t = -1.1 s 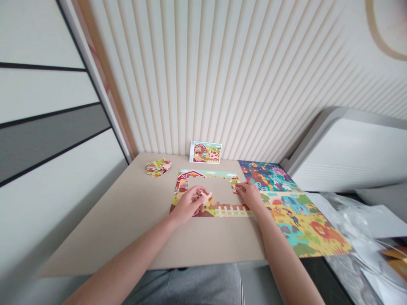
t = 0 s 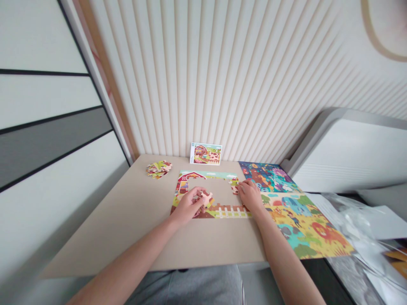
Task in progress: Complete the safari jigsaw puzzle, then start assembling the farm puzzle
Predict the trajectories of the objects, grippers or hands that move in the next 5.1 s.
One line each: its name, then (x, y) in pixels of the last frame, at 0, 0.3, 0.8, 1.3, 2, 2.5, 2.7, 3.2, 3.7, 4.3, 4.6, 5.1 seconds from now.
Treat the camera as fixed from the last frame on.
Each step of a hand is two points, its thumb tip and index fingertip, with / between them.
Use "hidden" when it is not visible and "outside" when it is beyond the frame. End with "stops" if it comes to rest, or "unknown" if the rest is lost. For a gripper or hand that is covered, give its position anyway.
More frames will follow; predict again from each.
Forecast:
pink and green edge puzzle piece: (207, 198) (212, 198) (234, 183) (242, 197) (241, 200) (236, 197) stops
left hand: (206, 198)/(207, 192) (210, 202)/(210, 192) (202, 200)/(207, 191) (203, 203)/(208, 194) (204, 204)/(209, 196) (200, 201)/(206, 195) (188, 193)/(191, 185) (186, 194)/(186, 184) (192, 188)/(191, 175) (187, 184)/(190, 173) (187, 182)/(192, 175) (162, 169)/(160, 163)
right hand: (239, 186)/(237, 185) (225, 196)/(221, 190) (239, 184)/(236, 178) (248, 197)/(245, 193) (245, 199)/(240, 198) (243, 201)/(238, 199) (242, 200)/(238, 200) (241, 201)/(235, 192) (235, 188)/(232, 177) (231, 187)/(229, 177) (231, 188)/(229, 178) unknown

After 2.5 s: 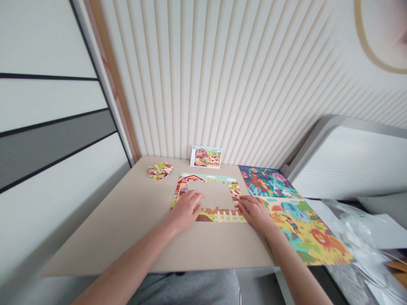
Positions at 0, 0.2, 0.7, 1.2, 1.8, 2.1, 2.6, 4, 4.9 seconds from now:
green pasture puzzle piece: hidden hidden hidden hidden hidden hidden (163, 168) (192, 186) (207, 193)
left hand: (199, 204)/(205, 198) (188, 196)/(191, 188) (185, 196)/(186, 187) (191, 190)/(191, 178) (187, 186)/(191, 175) (187, 184)/(192, 177) (162, 170)/(161, 165) (194, 192)/(195, 180) (202, 201)/(204, 189)
right hand: (242, 204)/(237, 203) (241, 204)/(237, 204) (239, 205)/(234, 195) (234, 191)/(231, 181) (230, 191)/(228, 181) (230, 191)/(228, 181) unknown

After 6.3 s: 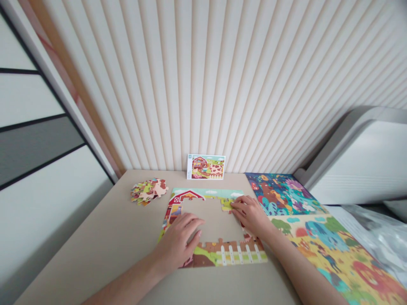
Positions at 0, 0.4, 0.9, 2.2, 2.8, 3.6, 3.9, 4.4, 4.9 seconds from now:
pink puzzle piece with brown cow spots: (160, 187) (160, 187) (160, 187) (160, 187) (160, 188) (167, 194) (198, 212) (208, 226) (241, 197)
left hand: (198, 231)/(206, 226) (198, 232)/(205, 230) (199, 232)/(205, 231) (200, 233)/(205, 233) (158, 198)/(161, 191) (169, 199)/(170, 196) (197, 220)/(194, 199) (206, 239)/(208, 220) (204, 237)/(208, 232)
right hand: (235, 210)/(230, 207) (234, 208)/(232, 207) (238, 205)/(234, 198) (230, 208)/(227, 202) (235, 209)/(230, 208) (241, 203)/(236, 198) (238, 207)/(231, 203) (218, 234)/(212, 218) (246, 198)/(243, 195)

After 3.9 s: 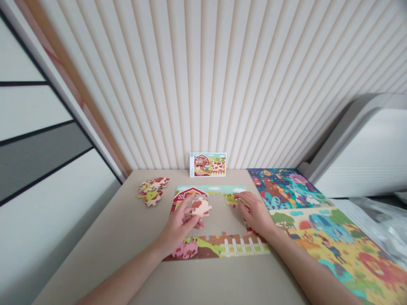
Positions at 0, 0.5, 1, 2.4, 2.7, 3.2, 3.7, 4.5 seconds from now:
pink puzzle piece with brown cow spots: (201, 208) (210, 220) (243, 192) (239, 216) (239, 217) (239, 221) (241, 221) (238, 225)
left hand: (200, 215)/(196, 196) (210, 232)/(211, 214) (207, 230)/(211, 226) (207, 231)/(211, 232) stops
right hand: (240, 202)/(233, 198) (220, 227)/(214, 213) (247, 193)/(245, 190) (246, 206)/(243, 208) (244, 215)/(242, 214) (245, 222)/(243, 221) (244, 217)/(246, 220) (243, 221)/(245, 225)

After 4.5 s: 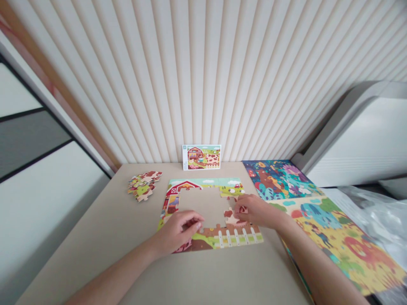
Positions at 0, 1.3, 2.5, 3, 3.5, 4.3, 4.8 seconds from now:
half green, half cow puzzle piece: (143, 192) (154, 186) (181, 192) (186, 191) (197, 206) (198, 210) (198, 211)
left hand: (200, 224)/(204, 225) (153, 184)/(156, 178) (178, 196)/(178, 188) (182, 200)/(180, 185) (190, 218)/(190, 203) (185, 215)/(190, 209) (185, 214)/(188, 211)
right hand: (236, 213)/(239, 216) (240, 190)/(240, 191) (241, 189)/(240, 192) (240, 190)/(240, 193) (231, 196)/(228, 196) (207, 207)/(207, 207) (207, 210)/(206, 205)

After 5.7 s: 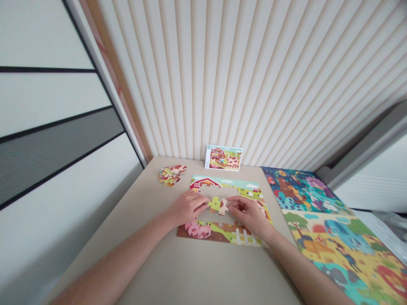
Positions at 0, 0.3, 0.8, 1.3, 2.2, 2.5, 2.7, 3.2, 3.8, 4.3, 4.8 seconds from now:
half green, half cow puzzle piece: (218, 205) (219, 205) (222, 208) (235, 213) (236, 215) stops
cream and brown cow puzzle piece: hidden hidden hidden hidden hidden hidden hidden hidden hidden (178, 174) (187, 175)
left hand: (208, 206)/(209, 204) (208, 206)/(210, 203) (211, 209)/(213, 207) (213, 215)/(216, 214) (224, 239)/(234, 225) (225, 238)/(235, 227) (217, 223)/(224, 218) (170, 176)/(171, 173) (175, 176)/(175, 169) (179, 179)/(180, 178) (184, 180)/(186, 173)
right hand: (230, 208)/(227, 202) (230, 207)/(227, 202) (232, 207)/(228, 201) (242, 211)/(241, 212) (242, 215)/(241, 212) (243, 217)/(243, 220) (245, 214)/(244, 219) (247, 205)/(247, 211) (245, 203)/(246, 210) (244, 203)/(245, 212) (245, 203)/(243, 208)

